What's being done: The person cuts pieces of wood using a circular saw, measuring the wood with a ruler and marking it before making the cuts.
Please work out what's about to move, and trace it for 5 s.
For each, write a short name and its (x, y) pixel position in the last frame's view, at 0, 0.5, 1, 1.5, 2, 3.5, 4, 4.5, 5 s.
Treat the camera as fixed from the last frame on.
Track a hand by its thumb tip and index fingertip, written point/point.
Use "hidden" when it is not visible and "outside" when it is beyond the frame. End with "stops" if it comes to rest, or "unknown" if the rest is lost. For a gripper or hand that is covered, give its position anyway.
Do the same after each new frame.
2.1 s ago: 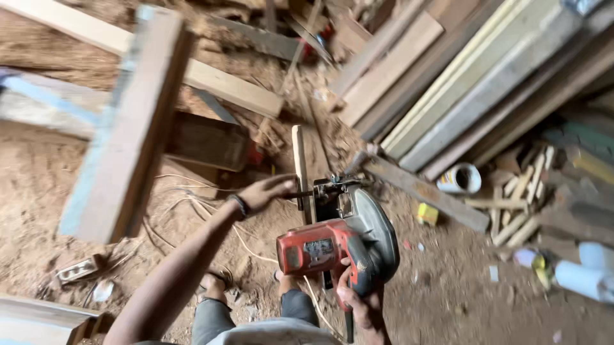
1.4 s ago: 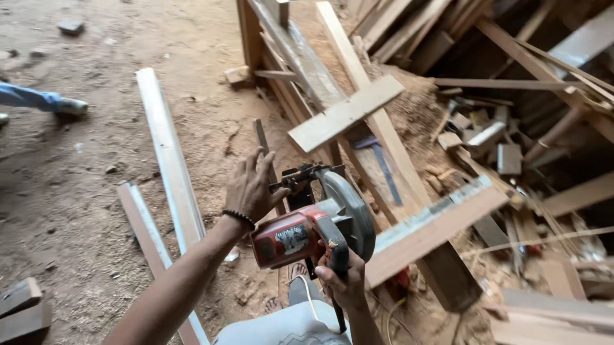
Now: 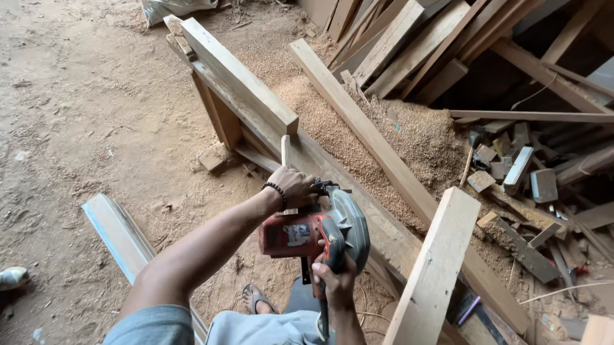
red circular saw: (317, 232) (309, 156) (307, 148) (306, 151) (303, 149) (297, 148) (301, 148) stops
pale wooden saw guide with metal bar: (287, 184) (271, 136) (273, 137) (271, 141) (272, 137) stops
left hand: (321, 203)/(308, 189) (281, 140)/(267, 153) (288, 140)/(274, 151) (287, 145)/(271, 154) (283, 143)/(272, 157) stops
right hand: (316, 269)/(319, 249) (312, 178)/(312, 170) (312, 161)/(317, 163) (317, 168)/(322, 165) (315, 167)/(317, 166) (309, 162)/(314, 164) (319, 166)/(318, 161) stops

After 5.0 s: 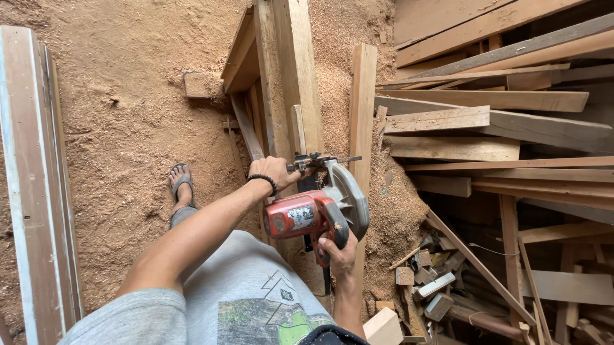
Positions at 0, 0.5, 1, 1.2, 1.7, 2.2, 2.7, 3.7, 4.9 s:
red circular saw: (319, 209) (320, 209) (319, 208) (319, 209) (332, 225) (340, 222) (374, 227) (337, 250) hidden
pale wooden saw guide with metal bar: (300, 165) (301, 161) (300, 162) (299, 162) (304, 166) (300, 170) (211, 146) (327, 233) outside
left hand: (302, 177)/(283, 178) (307, 176)/(308, 168) (307, 170)/(290, 169) (309, 167)/(298, 159) (309, 175)/(310, 166) (319, 173)/(300, 172) (224, 137)/(223, 134) (330, 233)/(336, 227) outside
right hand: (320, 243)/(324, 236) (319, 243)/(323, 237) (320, 244)/(324, 234) (318, 244)/(321, 240) (336, 265)/(341, 265) (347, 261)/(345, 259) (364, 256)/(367, 253) outside/(357, 307) outside

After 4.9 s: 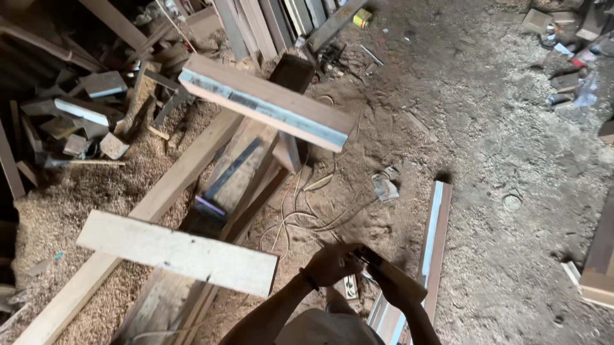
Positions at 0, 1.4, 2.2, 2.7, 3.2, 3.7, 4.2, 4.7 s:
pale wooden saw guide with metal bar: (379, 265) outside outside outside outside outside outside outside
left hand: (361, 272)/(366, 254) (295, 84)/(277, 87) outside outside outside outside outside outside
right hand: (369, 271)/(366, 262) outside/(333, 2) outside outside outside outside outside outside

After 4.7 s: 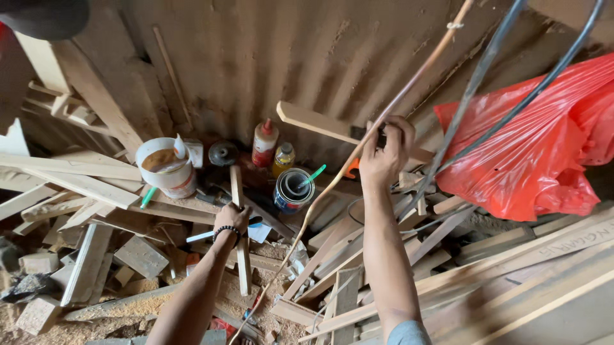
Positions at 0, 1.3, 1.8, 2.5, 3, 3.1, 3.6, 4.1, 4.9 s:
pale wooden saw guide with metal bar: (240, 225) outside outside outside outside outside hidden hidden hidden
tan wooden saw guide with black bar: (357, 134) (97, 317) outside outside outside outside outside outside hidden
left hand: (251, 212)/(241, 215) outside/(28, 330) outside outside outside outside outside unknown
right hand: (371, 125)/(377, 131) (262, 314)/(264, 310) outside outside outside outside outside outside unknown

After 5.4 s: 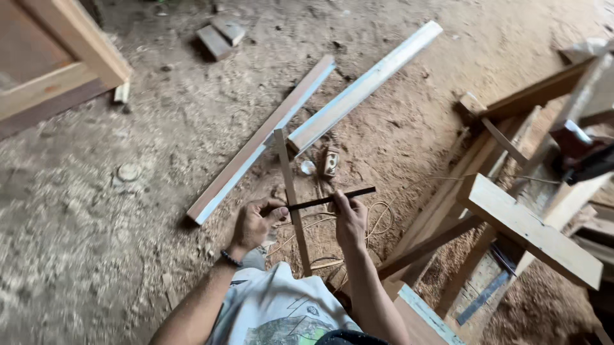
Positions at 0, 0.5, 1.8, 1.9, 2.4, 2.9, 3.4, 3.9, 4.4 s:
red circular saw: (581, 153) (581, 153) (581, 153) (581, 153) (581, 153) (581, 153) (581, 153) (561, 153) (613, 114)
tan wooden saw guide with black bar: (294, 207) (376, 119) (596, 87) (601, 95) outside outside outside (555, 86) (553, 67)
left hand: (290, 215)/(289, 213) (374, 112)/(372, 117) outside outside outside outside outside (570, 97)/(558, 97) (567, 78)/(553, 80)
right hand: (339, 196)/(335, 209) (433, 165)/(428, 166) (571, 105)/(567, 108) (579, 106)/(572, 106) outside outside (601, 142)/(606, 145) (552, 156)/(551, 163) (608, 121)/(604, 125)

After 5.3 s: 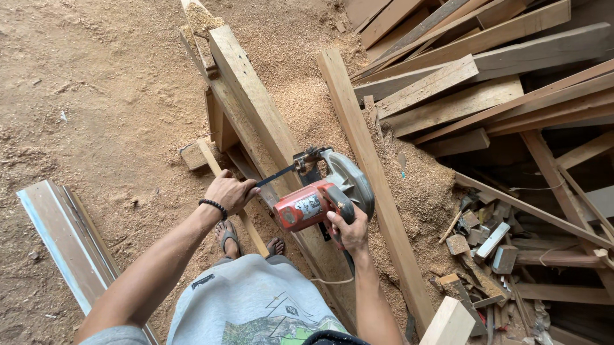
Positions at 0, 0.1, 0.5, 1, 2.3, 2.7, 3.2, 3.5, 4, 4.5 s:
red circular saw: (324, 196) (324, 196) (324, 197) (324, 197) (319, 206) (318, 207) (318, 204) (320, 204) stops
tan wooden saw guide with black bar: (233, 197) (232, 196) (249, 182) (264, 179) (259, 192) (251, 200) (275, 180) (277, 180) stops
left hand: (259, 195)/(252, 195) (258, 195)/(249, 195) (276, 183)/(268, 182) (256, 170)/(244, 165) (262, 196)/(261, 209) (252, 206)/(250, 215) (279, 183)/(276, 194) (295, 186)/(273, 193) (295, 193)/(274, 198) (295, 191)/(278, 198)
right hand: (328, 220)/(331, 215) (328, 220)/(331, 215) (327, 221)/(331, 216) (322, 225)/(327, 219) (323, 231)/(328, 224) (322, 234)/(328, 228) (321, 235)/(326, 228) (324, 238)/(328, 232) (324, 243)/(331, 237) (328, 241)/(333, 233)

